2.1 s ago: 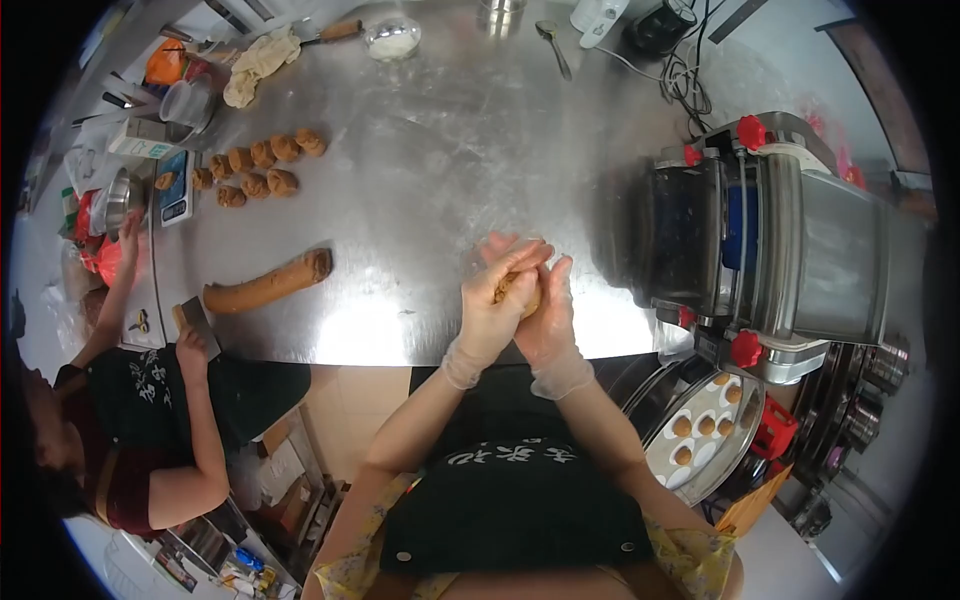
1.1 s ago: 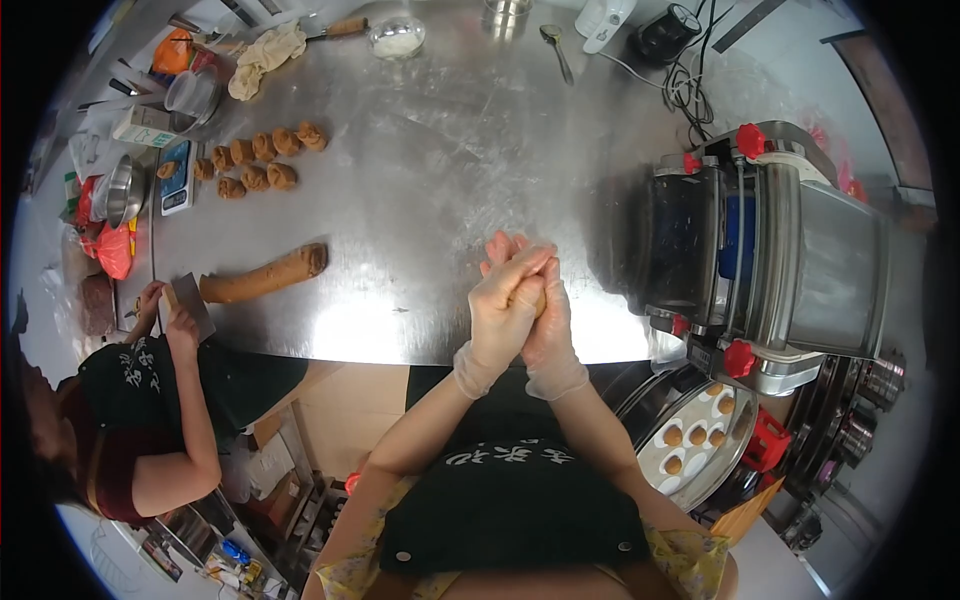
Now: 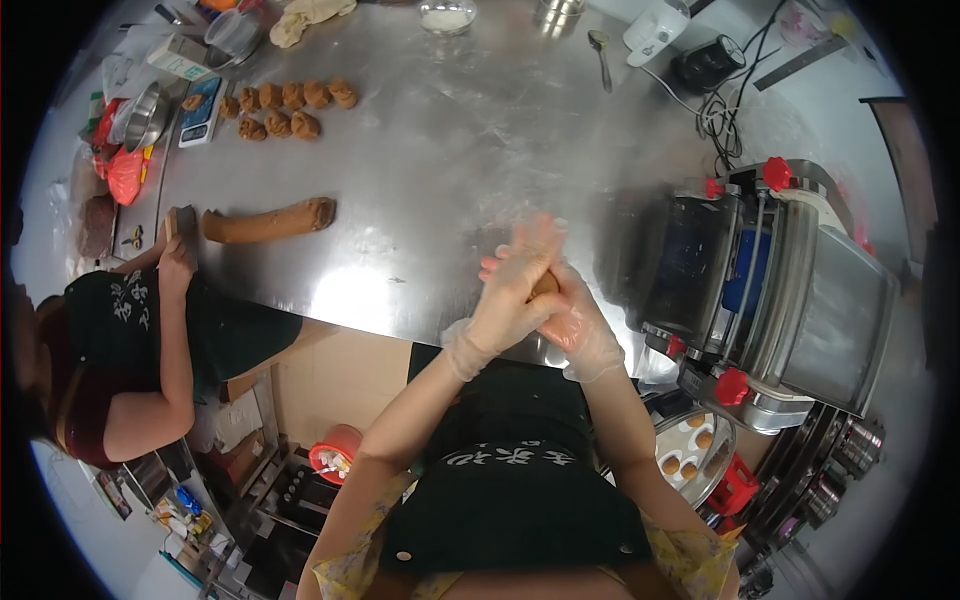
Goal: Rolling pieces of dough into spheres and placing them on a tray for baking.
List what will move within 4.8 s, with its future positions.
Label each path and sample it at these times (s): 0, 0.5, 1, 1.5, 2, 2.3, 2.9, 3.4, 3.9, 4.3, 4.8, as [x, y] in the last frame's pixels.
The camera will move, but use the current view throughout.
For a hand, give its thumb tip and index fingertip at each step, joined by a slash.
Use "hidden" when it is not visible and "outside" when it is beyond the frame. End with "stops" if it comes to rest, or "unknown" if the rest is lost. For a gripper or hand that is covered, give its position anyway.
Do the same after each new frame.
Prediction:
brown dough piece: [543, 286] [487, 317] [443, 360] [447, 329] [451, 294] [452, 293] [453, 299] [453, 304] [454, 309] [452, 311] [444, 294]
left hand: [541, 277]/[555, 228] [492, 316]/[500, 278] [443, 344]/[450, 308] [410, 314]/[425, 267] [446, 312]/[448, 255] [443, 313]/[443, 256] [445, 324]/[451, 265] [457, 310]/[455, 248] [455, 334]/[452, 276] [443, 336]/[444, 272] [430, 307]/[438, 246]
right hand: [551, 250]/[510, 247] [523, 291]/[478, 269] [464, 336]/[447, 320] [449, 286]/[482, 255] unknown

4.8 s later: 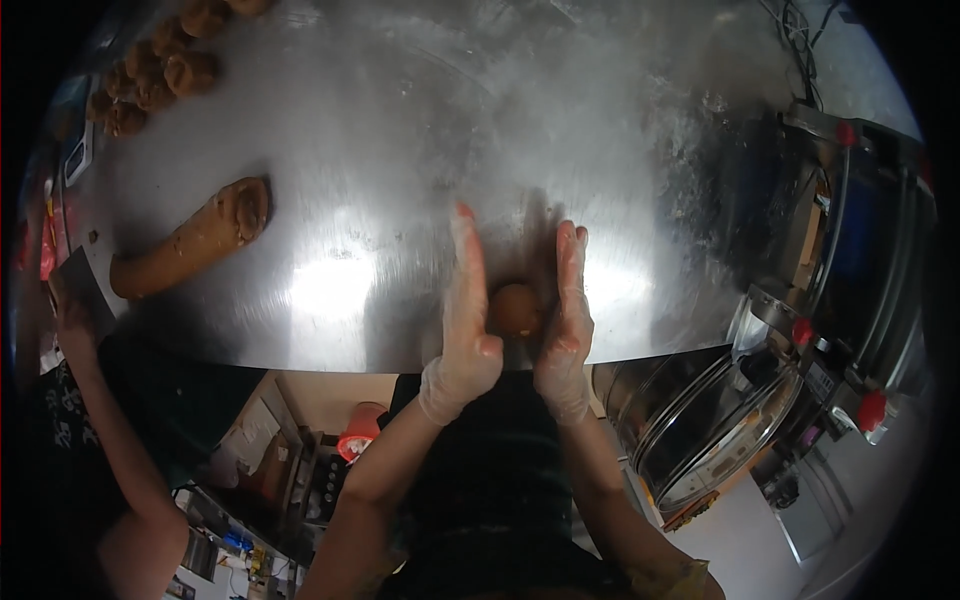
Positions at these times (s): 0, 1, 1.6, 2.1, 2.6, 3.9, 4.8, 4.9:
brown dough piece: [514, 310] [515, 320] [518, 321] [511, 323] hidden [740, 455] [755, 456] [755, 456]
left hand: [502, 352]/[477, 215] [506, 384]/[480, 256] [526, 370]/[491, 230] [493, 364]/[480, 246] [517, 354]/[501, 214] [395, 208]/[393, 174] [486, 229]/[480, 200] [515, 235]/[518, 208]
right hand: [563, 357]/[563, 238] [561, 343]/[547, 214] unknown

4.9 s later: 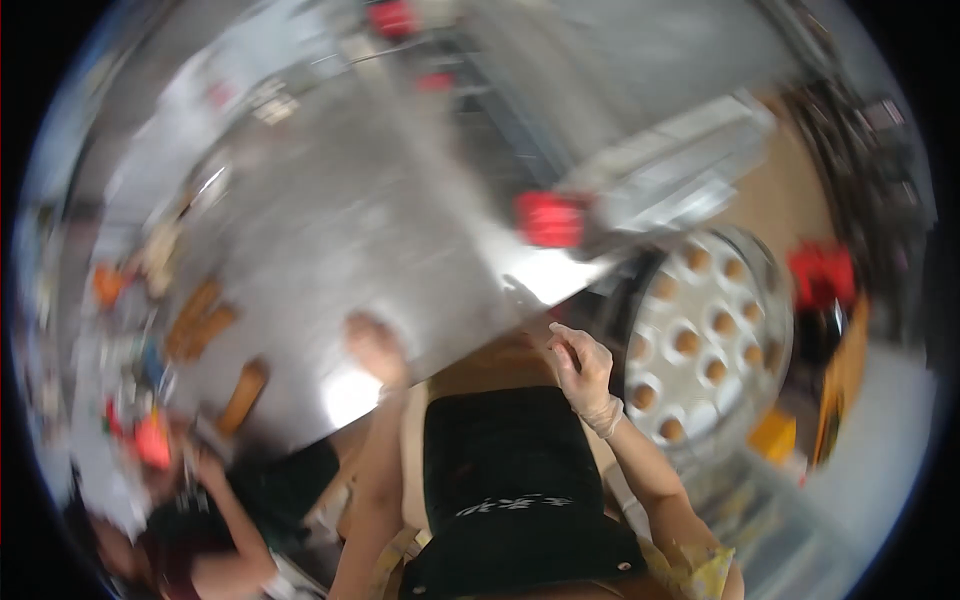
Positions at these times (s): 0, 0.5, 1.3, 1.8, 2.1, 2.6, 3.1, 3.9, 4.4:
brown dough piece: hidden [226, 313] [348, 334] [337, 342] [348, 331] [340, 341] [342, 339] [346, 333] [349, 330]
left hand: [383, 328]/[365, 314] [292, 315]/[256, 314] [407, 332]/[383, 314] [340, 348]/[323, 335] [344, 344]/[328, 335] [350, 337]/[340, 331] [392, 337]/[389, 328] [393, 342]/[382, 312] [409, 334]/[381, 322]
right hand: [557, 345]/[556, 330] [435, 258]/[439, 287] [355, 293]/[366, 288] [350, 291]/[349, 284] [343, 278]/[354, 276] [344, 292]/[352, 289] [361, 296]/[360, 289] [374, 293]/[371, 284] [389, 296]/[395, 300]

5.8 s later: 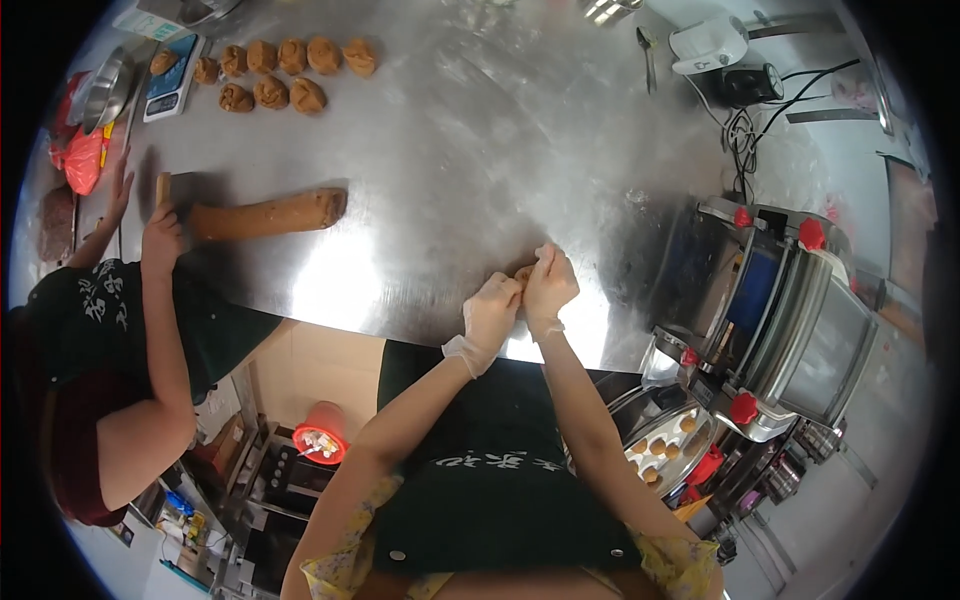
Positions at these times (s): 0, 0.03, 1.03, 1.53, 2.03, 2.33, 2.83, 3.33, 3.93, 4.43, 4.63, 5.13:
brown dough piece: [523, 279] [524, 280] [516, 289] [517, 299] [518, 293] [509, 290] [506, 281] [511, 279] [529, 281] [532, 288] [538, 296] [533, 306]
left hand: [519, 292]/[517, 288] [521, 294]/[519, 289] [506, 315]/[517, 298] [503, 300]/[521, 290] [502, 308]/[515, 279] [511, 316]/[508, 294] [514, 302]/[506, 283] [516, 299]/[517, 279] [523, 294]/[524, 275] [526, 301]/[530, 279] [529, 317]/[542, 293] [525, 324]/[539, 292]
right hand: [546, 242]/[542, 260] [548, 241]/[544, 258] [540, 260]/[545, 257] [545, 276]/[538, 273] [549, 272]/[547, 269] [541, 274]/[534, 274] [503, 230]/[514, 251] [523, 236]/[524, 253] [556, 238]/[550, 250] [561, 259]/[555, 271] [565, 268]/[557, 278] [568, 283]/[562, 287]

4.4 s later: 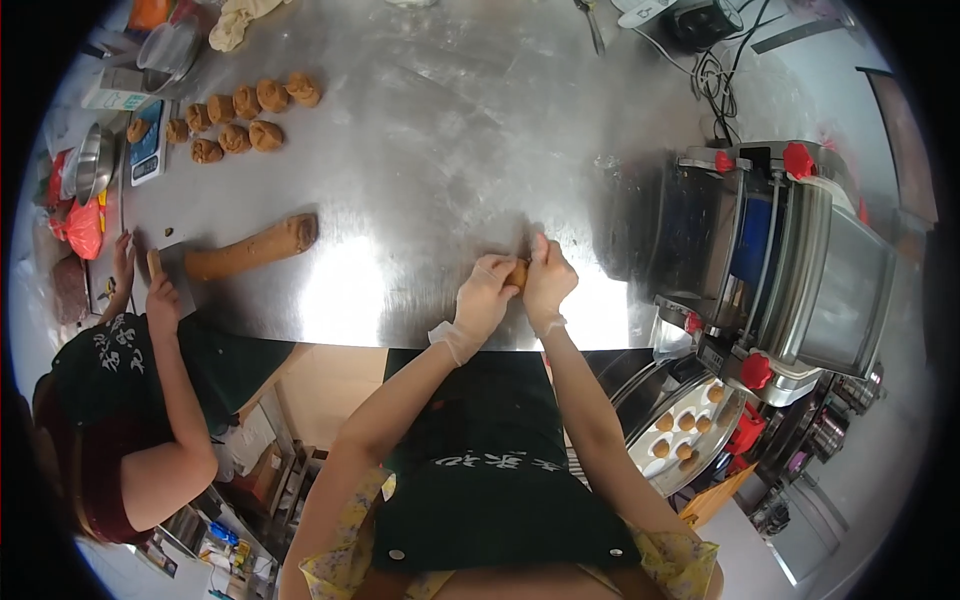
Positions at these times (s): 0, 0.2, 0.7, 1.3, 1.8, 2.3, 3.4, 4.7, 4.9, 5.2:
brown dough piece: [516, 274] [523, 281] [521, 293] [522, 263] [519, 284] [515, 287] [497, 313] [545, 296] [550, 292] [539, 281]
left hand: [512, 289]/[512, 266] [518, 305]/[526, 278] [517, 312]/[524, 277] [512, 282]/[525, 248] [514, 303]/[528, 273] [510, 306]/[525, 276] [509, 312]/[512, 298] [564, 305]/[562, 238] [553, 281]/[550, 238] [564, 306]/[559, 232]
right hand: [540, 240]/[538, 254] [547, 248]/[543, 260] [553, 263]/[550, 269] [544, 230]/[543, 247] [547, 249]/[544, 262] [545, 262]/[541, 278] [545, 305]/[537, 295] [564, 240]/[503, 239] [588, 256]/[524, 230] [568, 235]/[504, 238]

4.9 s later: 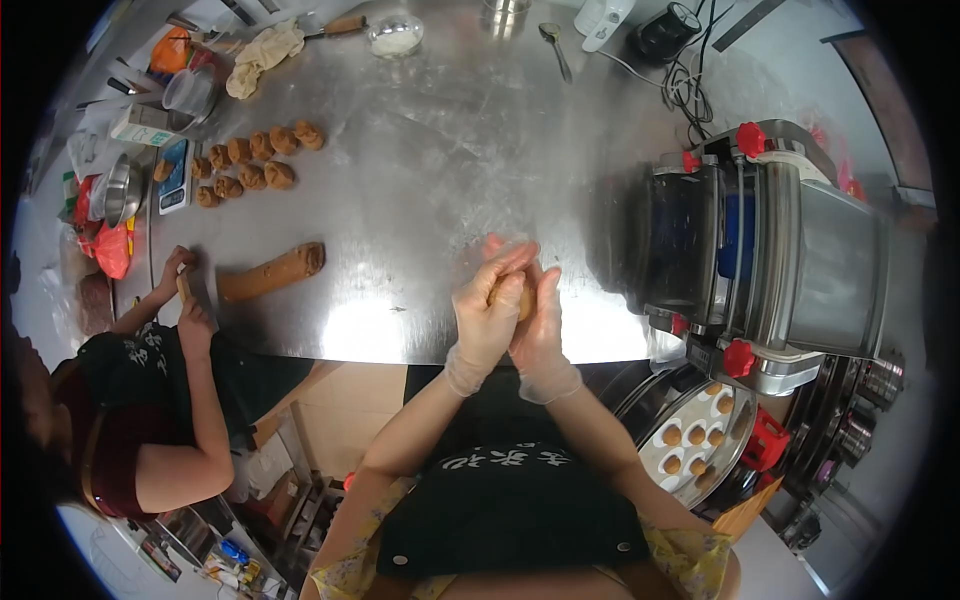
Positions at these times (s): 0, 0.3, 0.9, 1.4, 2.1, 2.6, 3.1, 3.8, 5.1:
brown dough piece: [522, 298] [513, 290] [518, 288] [535, 286] [525, 288] [488, 320] [473, 335] hidden [480, 286]
left hand: [524, 288]/[518, 249] [537, 311]/[528, 245] [534, 285]/[523, 234] [538, 269]/[522, 226] [545, 302]/[536, 237] [499, 333]/[503, 269] [480, 323]/[479, 279] [443, 309]/[424, 264] [470, 311]/[470, 248]
right hand: [553, 262]/[497, 246] [535, 246]/[481, 255] [551, 249]/[498, 237] [563, 247]/[515, 231] [532, 252]/[494, 252] [506, 285]/[479, 262] [496, 303]/[475, 282] [486, 288]/[512, 257] [502, 307]/[517, 256]

